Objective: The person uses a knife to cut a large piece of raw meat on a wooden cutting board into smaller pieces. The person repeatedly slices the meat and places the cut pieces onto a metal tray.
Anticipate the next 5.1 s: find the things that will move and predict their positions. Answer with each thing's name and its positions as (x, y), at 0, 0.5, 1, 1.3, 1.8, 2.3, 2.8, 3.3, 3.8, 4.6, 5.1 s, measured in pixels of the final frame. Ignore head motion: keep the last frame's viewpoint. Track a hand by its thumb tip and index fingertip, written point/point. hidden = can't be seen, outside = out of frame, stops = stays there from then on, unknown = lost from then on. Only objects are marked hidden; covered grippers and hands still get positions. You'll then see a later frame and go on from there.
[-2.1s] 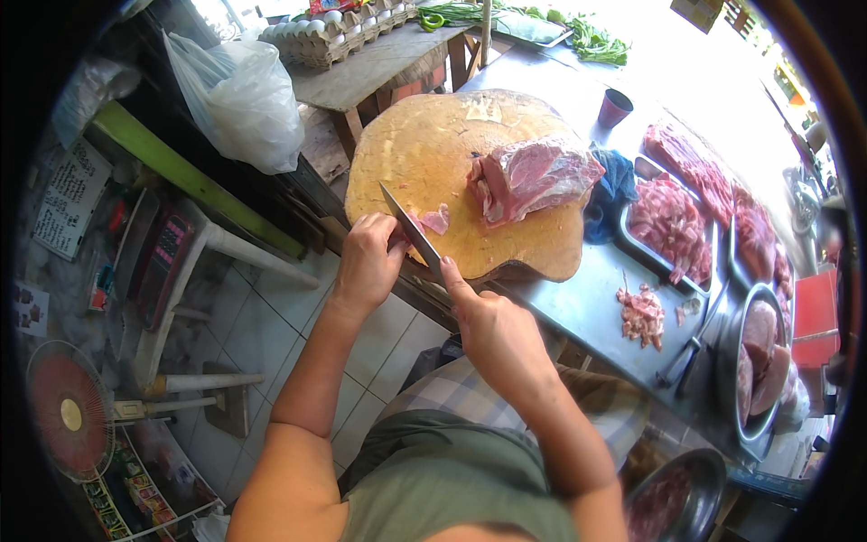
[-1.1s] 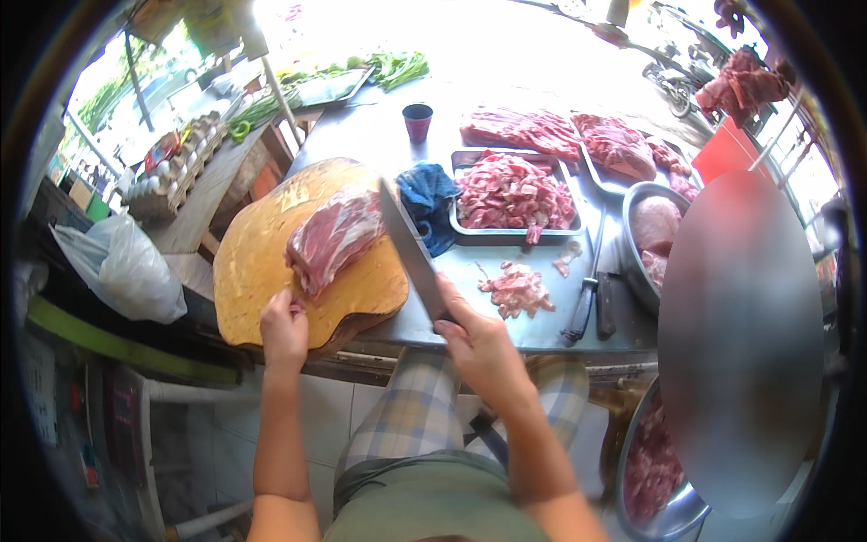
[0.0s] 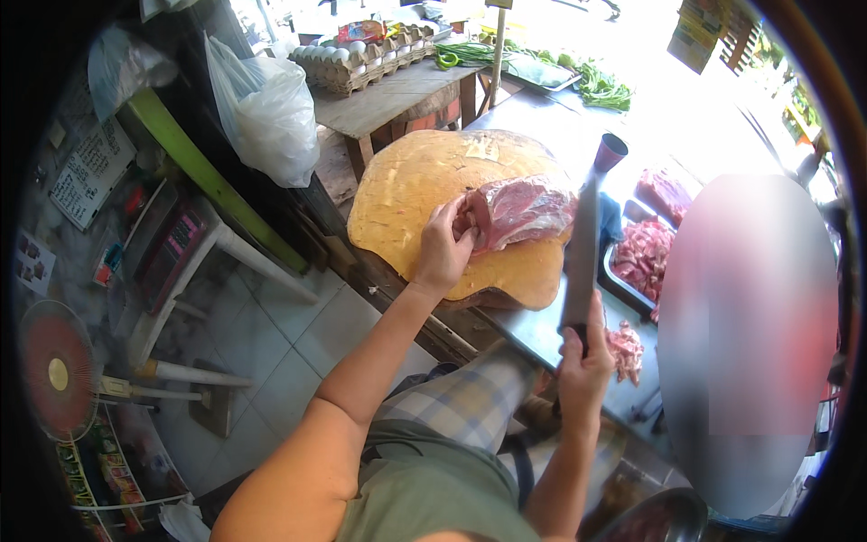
large kitchen knife with black handle: (581, 264) (569, 222) (573, 273) (578, 267) (568, 275) (549, 252) (591, 242) (594, 274) (545, 257) (525, 251) (520, 250)
large chunk of raw meat: (522, 213) (518, 218) (515, 224) (515, 224) (515, 224) (508, 232) (495, 234) (501, 241) (469, 235) (469, 242) (470, 244)
left hand: (472, 228)/(465, 198) (521, 206)/(547, 177) (544, 211)/(564, 196) (540, 207)/(556, 190) (556, 213)/(562, 185) (544, 196)/(527, 176) (491, 236)/(518, 196) (486, 259)/(523, 209) (485, 248)/(471, 196) (477, 243)/(471, 192) (478, 241)/(475, 191)
right hand: (569, 336)/(593, 294) (551, 297)/(584, 251) (563, 328)/(591, 291) (555, 323)/(589, 287) (549, 333)/(578, 300) (535, 306)/(560, 264) (572, 291)/(601, 255) (566, 320)/(582, 291) (528, 346)/(565, 293) (506, 352)/(533, 286) (503, 343)/(526, 284)

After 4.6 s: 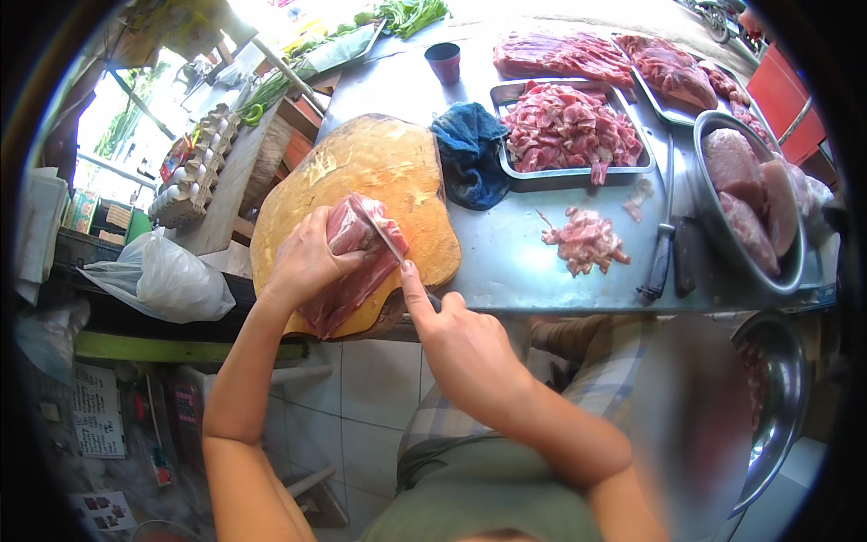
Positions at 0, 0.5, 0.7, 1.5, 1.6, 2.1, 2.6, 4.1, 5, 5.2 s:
large kitchen knife with black handle: (387, 241) (389, 241) (374, 216) (407, 244) (417, 244) (489, 226) (466, 238) (450, 273) (390, 222) (405, 230)
large chunk of raw meat: (349, 266) (351, 267) (345, 267) (331, 264) (320, 262) (302, 257) stops
small strip of raw meat: hidden hidden (403, 227) (403, 227) (403, 227) (424, 218) (401, 238) (368, 247) (384, 245) (400, 245)
left hand: (362, 257)/(329, 217) (361, 255)/(332, 213) (365, 254)/(334, 212) (343, 245)/(317, 210) (330, 233)/(301, 208) (429, 220)/(429, 194) (411, 221)/(404, 209) (389, 247)/(386, 242) (401, 244)/(396, 237) (399, 255)/(390, 249)
right hand: (445, 342)/(420, 266) (439, 334)/(419, 266) (417, 297)/(399, 233) (457, 309)/(437, 257) (461, 306)/(450, 251) (514, 297)/(513, 231) (499, 304)/(496, 239) (484, 350)/(483, 287) (459, 290)/(433, 243) (442, 274)/(425, 223)

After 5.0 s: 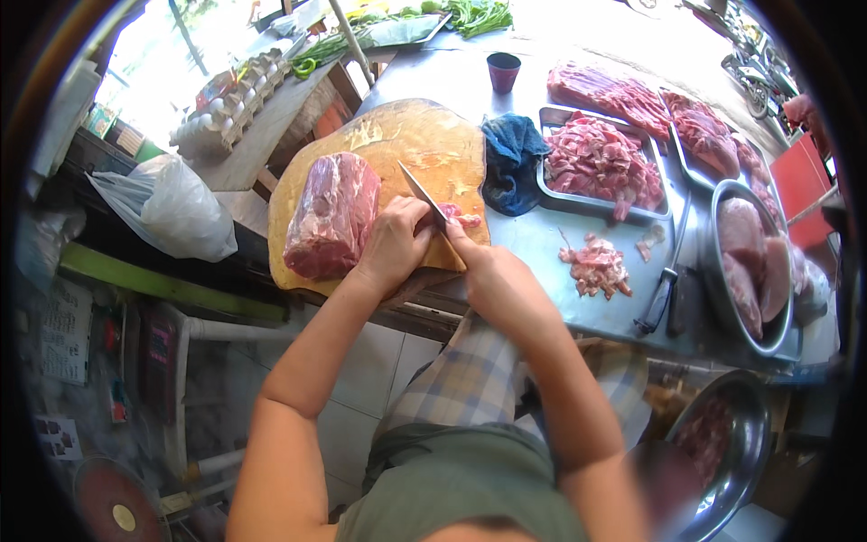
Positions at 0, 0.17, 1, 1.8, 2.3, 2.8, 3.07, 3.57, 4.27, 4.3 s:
large kitchen knife with black handle: (429, 203) (442, 215) (559, 243) (626, 259) (629, 255) (587, 244) (569, 246) (543, 245) (543, 253) (542, 252)
left hand: (431, 227)/(428, 219) (426, 237)/(420, 230) (442, 227)/(441, 219) (564, 151)/(564, 148) (538, 186)/(531, 155) (323, 194)/(312, 161) (345, 174)/(334, 149) (362, 180)/(333, 150) (342, 204)/(319, 174) (341, 204)/(319, 175)
right hand: (479, 283)/(465, 234) (467, 264)/(462, 213) (558, 304)/(578, 256) (616, 316)/(634, 275) (613, 317)/(634, 283) (577, 307)/(604, 266) (567, 306)/(597, 256) (554, 314)/(564, 262) stops

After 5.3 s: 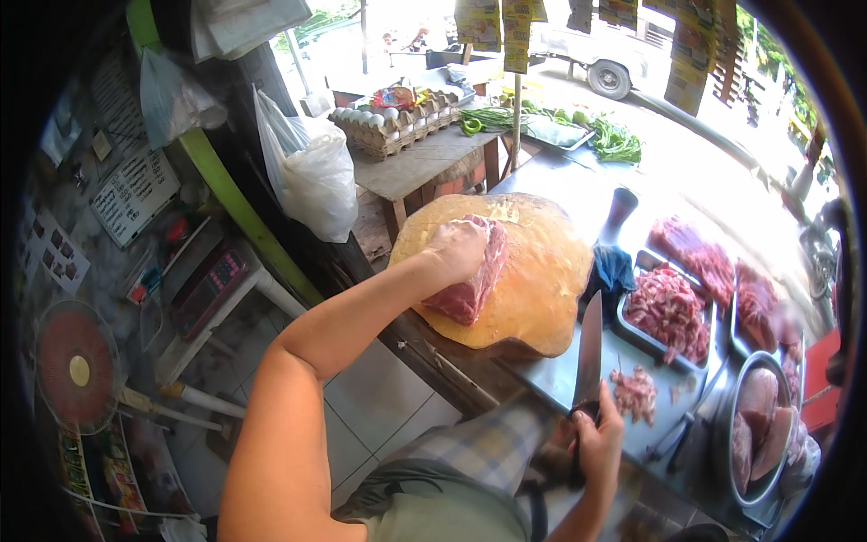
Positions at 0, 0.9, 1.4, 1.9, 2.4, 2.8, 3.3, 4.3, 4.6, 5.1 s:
large kitchen knife with black handle: (589, 359) (595, 365) (578, 348) (549, 317) (506, 234) (498, 243) (493, 249) (502, 337) (521, 325) (481, 259)
large chunk of raw meat: (467, 271) (452, 256) (472, 267) (491, 273) (480, 273) (488, 267) stops
left hand: (475, 255)/(467, 252) (443, 228)/(440, 223) (442, 249)/(446, 253) (467, 254)/(470, 261) (470, 256)/(472, 260) (487, 282)/(475, 268) (489, 284)/(479, 275) (478, 273)/(475, 267) (469, 279)/(469, 269) (468, 276)/(462, 266)
right hand: (579, 416)/(602, 381) (582, 420)/(607, 384) (569, 408)/(594, 367) (544, 383)/(567, 336) (510, 293)/(523, 247) (500, 305)/(515, 262) (499, 321)/(512, 273) (511, 409)/(523, 362) (520, 399)/(537, 350) (491, 320)/(501, 272)

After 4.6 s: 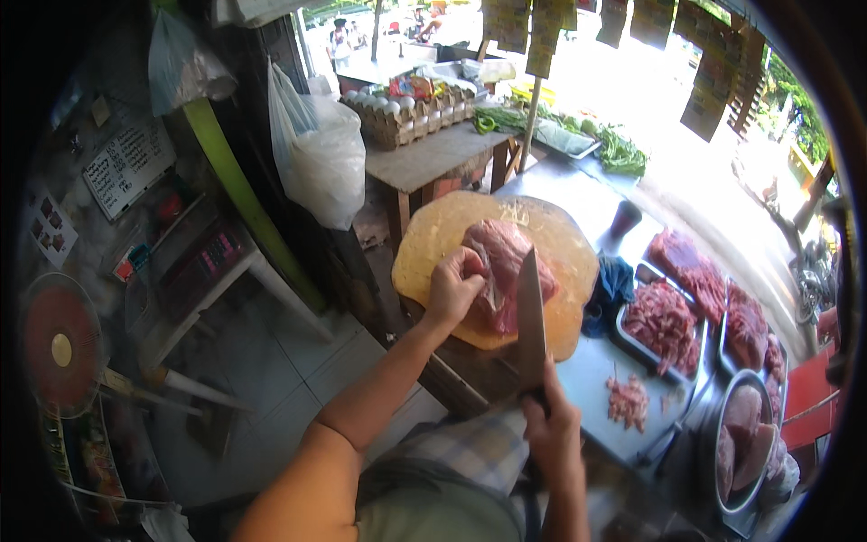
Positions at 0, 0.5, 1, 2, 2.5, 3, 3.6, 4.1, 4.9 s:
large kitchen knife with black handle: (531, 329) (497, 261) (509, 354) (483, 247) (528, 303) (486, 257) (487, 267) (485, 281) (471, 259)
left hand: (478, 278)/(479, 268) (477, 276)/(472, 264) (458, 268)/(458, 254) (473, 261)/(471, 259) (465, 258)/(465, 247) (468, 251)/(471, 254) (458, 251)/(465, 246) (442, 259)/(447, 255) (419, 265)/(421, 259)
right hand: (527, 402)/(546, 354) (502, 322)/(515, 275) (527, 429)/(539, 374) (505, 306)/(503, 259) (551, 376)/(550, 317) (512, 315)/(505, 271) (507, 308)/(510, 293) (511, 324)/(508, 308) (481, 320)/(487, 286)

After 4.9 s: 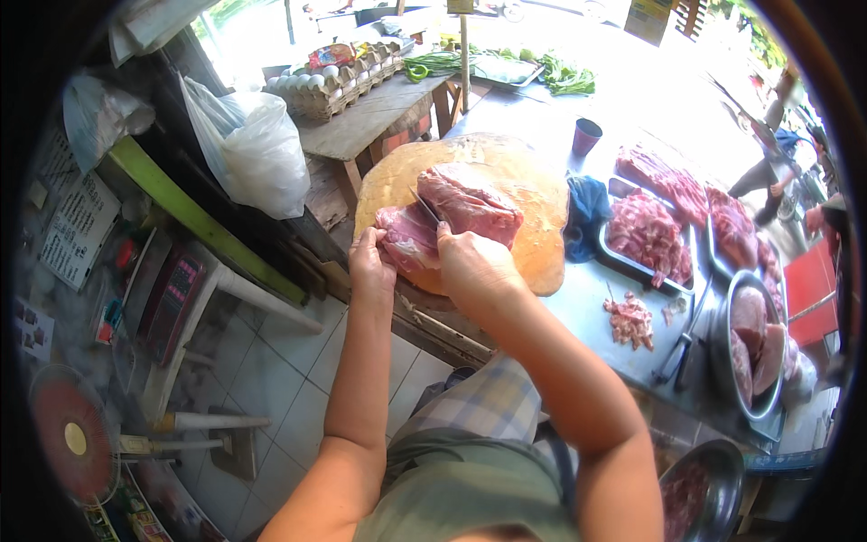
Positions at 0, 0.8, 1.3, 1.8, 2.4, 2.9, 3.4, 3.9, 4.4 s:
large kitchen knife with black handle: (431, 210) (442, 234) (449, 243) (456, 258) (433, 233) (432, 233) (433, 229) (419, 218) (419, 216)
left hand: (380, 230)/(381, 224) (377, 250)/(378, 241) (373, 247)/(373, 241) (366, 251)/(367, 246) (369, 259)/(374, 248) (363, 262)/(366, 248) (363, 271)/(368, 251) (359, 284)/(366, 259) (360, 300)/(366, 270)
right hand: (456, 271)/(455, 233) (473, 303)/(468, 255) (497, 317)/(477, 263) (506, 338)/(487, 283) (474, 304)/(456, 252) (465, 296)/(451, 246) (462, 295)/(450, 246) (439, 272)/(434, 232) (432, 268)/(432, 238)

